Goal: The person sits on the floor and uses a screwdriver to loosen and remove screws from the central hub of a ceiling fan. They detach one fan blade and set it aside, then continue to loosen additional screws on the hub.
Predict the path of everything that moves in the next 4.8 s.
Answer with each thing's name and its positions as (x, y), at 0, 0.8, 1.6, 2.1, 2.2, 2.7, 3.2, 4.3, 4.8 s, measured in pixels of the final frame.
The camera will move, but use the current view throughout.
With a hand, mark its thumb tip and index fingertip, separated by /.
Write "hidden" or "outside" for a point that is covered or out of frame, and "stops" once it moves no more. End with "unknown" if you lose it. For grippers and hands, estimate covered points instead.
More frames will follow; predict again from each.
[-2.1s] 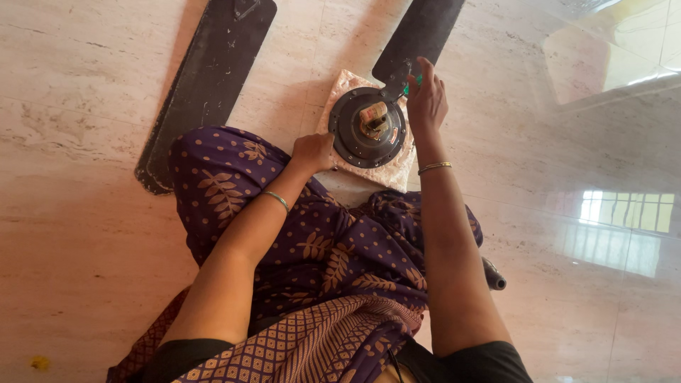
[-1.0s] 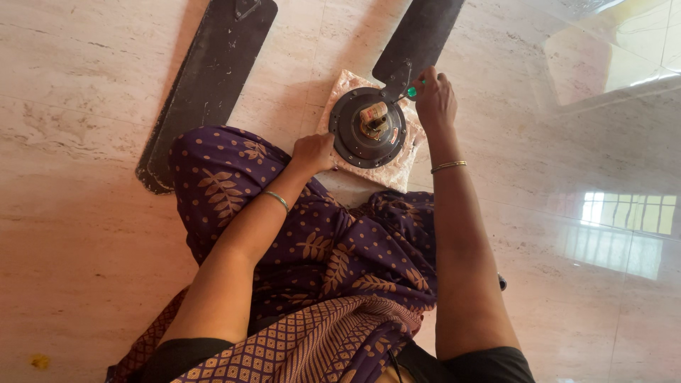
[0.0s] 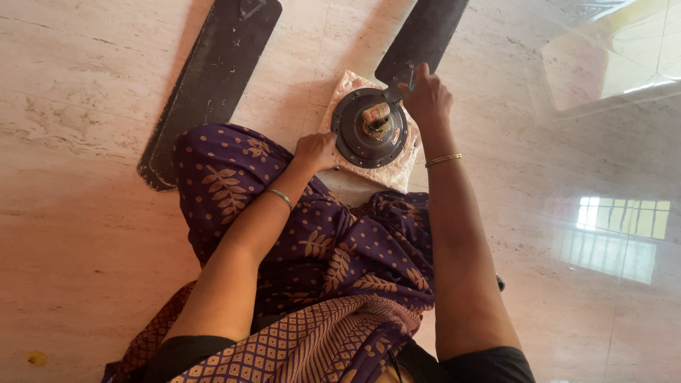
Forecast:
green-handled screwdriver: (408, 87) (404, 93) (399, 91) (389, 89) (387, 88) (393, 86) (398, 85) (390, 87) (392, 88)
right hand: (404, 89)/(418, 83) (411, 87)/(400, 78) (398, 80)/(411, 79) (393, 82)/(387, 80) (394, 84)/(387, 81) (387, 72)/(391, 64) (399, 75)/(405, 72) (392, 69)/(399, 62) (399, 88)/(395, 74)

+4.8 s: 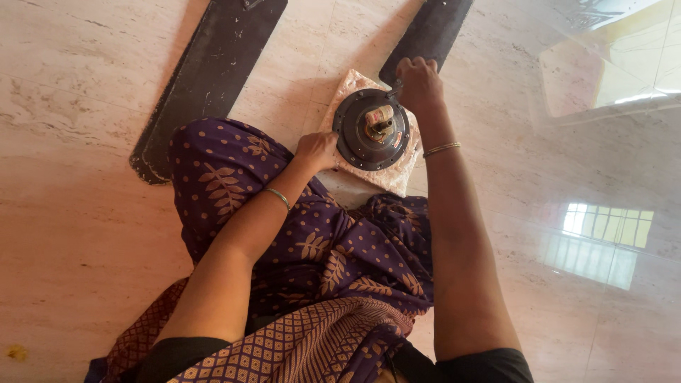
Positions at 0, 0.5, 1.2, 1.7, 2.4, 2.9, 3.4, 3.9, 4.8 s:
green-handled screwdriver: (398, 89) (399, 91) (398, 88) (406, 86) (399, 92) (420, 140) (448, 109) (432, 127) (430, 98)
left hand: (330, 157)/(330, 144) (332, 159)/(331, 144) (332, 162)/(330, 145) (330, 157)/(330, 144) (332, 156)/(331, 143) (335, 156)/(334, 139) (337, 156)/(334, 136) (338, 157)/(332, 140) (345, 165)/(335, 146)
right hand: (405, 90)/(402, 75) (406, 83)/(401, 84) (409, 75)/(394, 62) (409, 75)/(416, 61) (408, 89)/(403, 87) (417, 140)/(425, 126) (450, 116)/(463, 98) (438, 127)/(450, 116) (437, 98)/(448, 82)

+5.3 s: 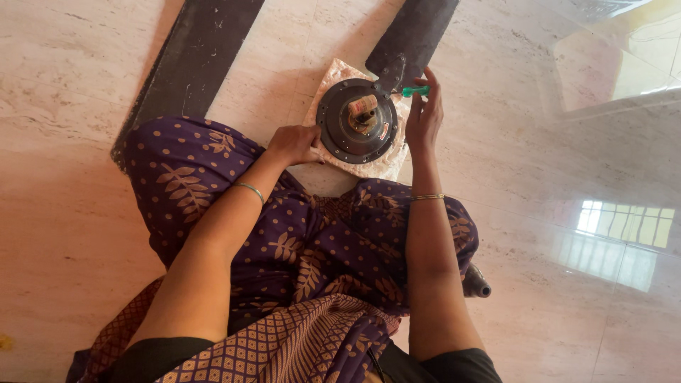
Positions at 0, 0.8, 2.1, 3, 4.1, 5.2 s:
green-handled screwdriver: (408, 91) (402, 90) (400, 93) (396, 101) (393, 99) (429, 107)
right hand: (419, 93)/(427, 70) (406, 83)/(420, 72) (405, 89)/(415, 78) (386, 99)/(396, 101) (384, 98)/(396, 96) (419, 106)/(422, 108)

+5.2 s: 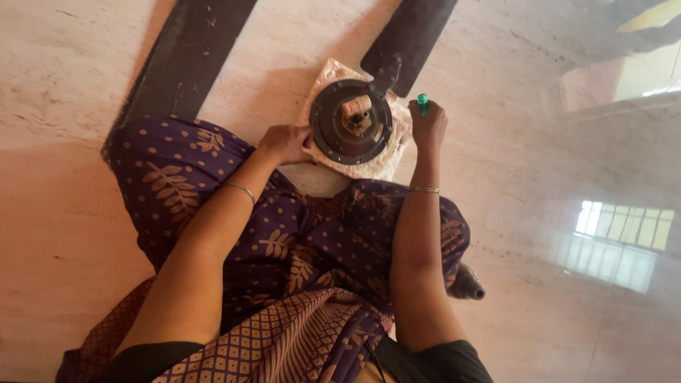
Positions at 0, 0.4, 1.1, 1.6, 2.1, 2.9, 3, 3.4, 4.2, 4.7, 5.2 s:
green-handled screwdriver: (422, 105) (419, 129) (387, 95) (363, 87) stops
right hand: (412, 104)/(415, 106) (411, 139)/(414, 137) (377, 89)/(387, 87) (373, 88)/(372, 88) (364, 92)/(373, 90) (371, 87)/(365, 81) (369, 86)/(371, 85) (370, 89)/(368, 87) (361, 87)/(373, 88) (363, 90)/(370, 88) (372, 91)/(371, 92)

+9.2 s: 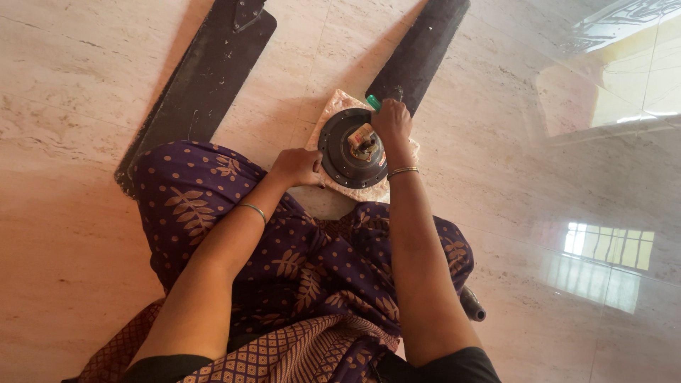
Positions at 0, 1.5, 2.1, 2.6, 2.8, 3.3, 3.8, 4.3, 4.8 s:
green-handled screwdriver: (376, 104) (374, 107) (397, 113) (434, 147) (435, 146) (431, 121) (427, 136) (430, 151) (425, 149)
left hand: (320, 184)/(312, 170) (323, 187)/(312, 170) (324, 186)/(313, 170) (324, 179)/(318, 162) (322, 179)/(317, 162) (323, 179)/(317, 163) (326, 180)/(319, 165) (326, 174)/(320, 158) (324, 179)/(319, 154)
right hand: (375, 111)/(384, 110) (381, 115)/(385, 113) (393, 120)/(397, 113) (428, 150)/(429, 145) (430, 150)/(430, 144) (433, 122)/(429, 112) (431, 138)/(429, 138) (416, 156)/(422, 149) (418, 151)/(416, 145)

